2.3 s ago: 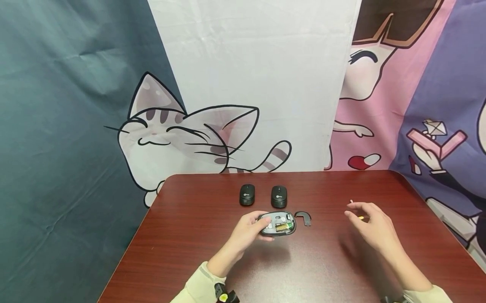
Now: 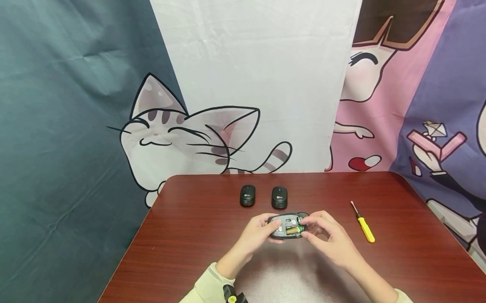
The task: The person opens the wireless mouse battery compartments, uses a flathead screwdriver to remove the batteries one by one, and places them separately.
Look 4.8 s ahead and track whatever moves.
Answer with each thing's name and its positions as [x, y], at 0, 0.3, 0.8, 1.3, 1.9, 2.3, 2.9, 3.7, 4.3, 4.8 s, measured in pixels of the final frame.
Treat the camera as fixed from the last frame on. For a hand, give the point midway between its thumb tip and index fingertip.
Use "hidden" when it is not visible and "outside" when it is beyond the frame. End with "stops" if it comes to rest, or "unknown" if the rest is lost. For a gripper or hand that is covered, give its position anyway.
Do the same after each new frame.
black wireless mouse: [286, 226] [285, 226] [285, 222] [291, 223] [299, 231] [308, 241] [320, 242] [325, 241] [328, 239] [323, 237]
gold and green battery: [295, 230] [295, 230] [297, 229] [303, 227] [317, 215] [321, 212] [324, 214] [325, 217] stops
left hand: [283, 222] [283, 222] [284, 222] [284, 221] [292, 229] [301, 236] [312, 238] [317, 236] [318, 235] [314, 232]
right hand: [302, 231] [301, 232] [303, 233] [311, 228] [325, 216] [329, 213] [329, 214] [332, 217] stops

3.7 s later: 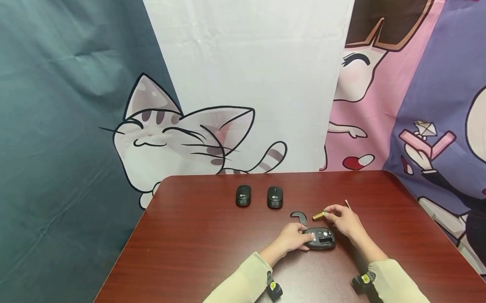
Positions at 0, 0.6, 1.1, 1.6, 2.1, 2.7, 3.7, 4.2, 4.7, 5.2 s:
black wireless mouse: [318, 238] [321, 237] [316, 235] [302, 229] stops
black wireless mouse: [275, 197] [275, 197] [275, 197] [275, 197] [274, 197] [275, 197] [274, 188] [275, 199] [277, 214] [280, 228]
black battery cover: hidden hidden hidden hidden hidden hidden hidden hidden [279, 198] [281, 213]
left hand: [312, 235] [313, 234] [309, 231] [276, 204] [270, 199] [271, 199] [271, 191] [272, 196] [274, 208] [277, 220]
right hand: [327, 216] [329, 218] [328, 216] [309, 197] [285, 194] [279, 199] [277, 192] [280, 200] [282, 210] [284, 222]

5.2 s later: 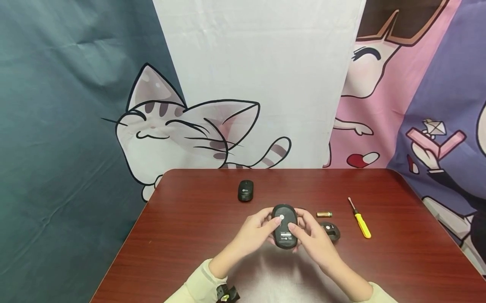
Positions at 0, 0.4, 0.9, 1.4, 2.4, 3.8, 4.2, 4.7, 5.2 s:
black wireless mouse: [285, 226] [283, 234] [283, 239] [284, 237] [283, 235] [275, 242] [274, 245] stops
black battery cover: [286, 210] [284, 218] [285, 220] [285, 219] [283, 211] [271, 206] [271, 210] stops
black and silver battery: hidden hidden hidden hidden [289, 232] [280, 239] [279, 241] stops
left hand: [281, 217] [280, 222] [281, 227] [283, 229] [282, 228] [274, 236] stops
right hand: [288, 219] [285, 227] [286, 232] [286, 228] [287, 218] [274, 212] [273, 216] stops

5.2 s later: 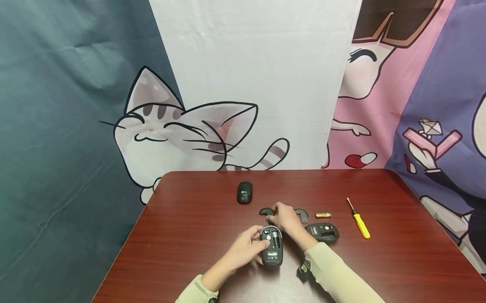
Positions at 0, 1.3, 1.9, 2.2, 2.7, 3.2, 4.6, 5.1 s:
black wireless mouse: [271, 246] [265, 236] [265, 233] [265, 232] [267, 229] [266, 229] [268, 225] [271, 226]
yellow-handled screwdriver: [358, 219] [358, 219] [358, 219] [358, 219] [358, 219] [355, 221] [361, 208] [351, 200]
black and silver battery: [276, 242] [271, 233] [271, 233] [271, 231] [273, 230] [273, 230] [274, 228] [277, 230]
left hand: [270, 239] [265, 225] [263, 228] [263, 227] [264, 225] [263, 226] [264, 222] [266, 222]
right hand: [270, 215] [298, 204] [330, 206] [345, 208] [360, 213] [363, 219] [372, 209] [364, 199]

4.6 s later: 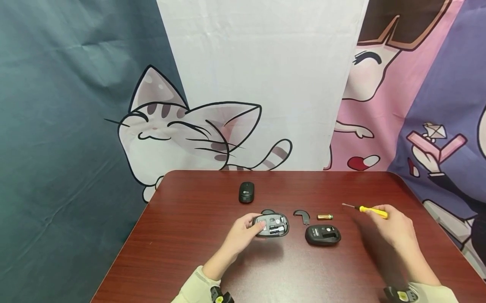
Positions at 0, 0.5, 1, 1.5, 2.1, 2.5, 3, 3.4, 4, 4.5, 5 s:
black wireless mouse: [270, 226] [273, 226] [276, 224] [277, 223] [279, 222] [279, 222] [279, 222] [280, 222] [278, 219] [275, 219] [274, 216]
yellow-handled screwdriver: [365, 210] [358, 202] [345, 205] [332, 211] [320, 215] [314, 215] [308, 215] [299, 217] [311, 211] [316, 214] [318, 215]
black and silver battery: [276, 229] [279, 230] [282, 228] [284, 227] [286, 226] [286, 226] [286, 226] [288, 226] [285, 223] [281, 222] [279, 219]
left hand: [266, 222] [268, 223] [271, 221] [272, 219] [274, 220] [275, 220] [275, 218] [276, 218] [275, 216] [272, 216] [269, 214]
right hand: [374, 211] [366, 201] [357, 201] [340, 208] [325, 214] [319, 214] [313, 213] [303, 216] [319, 207] [327, 210] [331, 210]

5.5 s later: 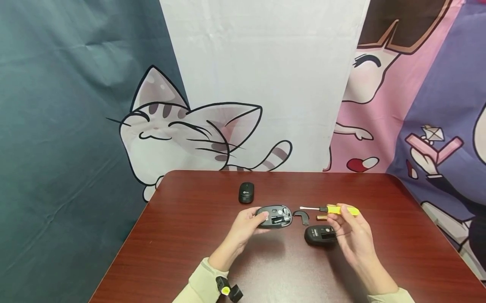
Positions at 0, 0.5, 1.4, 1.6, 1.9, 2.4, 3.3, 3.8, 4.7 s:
yellow-handled screwdriver: [330, 209] [335, 203] [353, 203] [354, 206] [355, 208] [355, 211] [352, 214] [353, 217] [344, 199]
right hand: [343, 208] [345, 209] [356, 206] [357, 209] [360, 212] [359, 215] [357, 220] [357, 213] [324, 211]

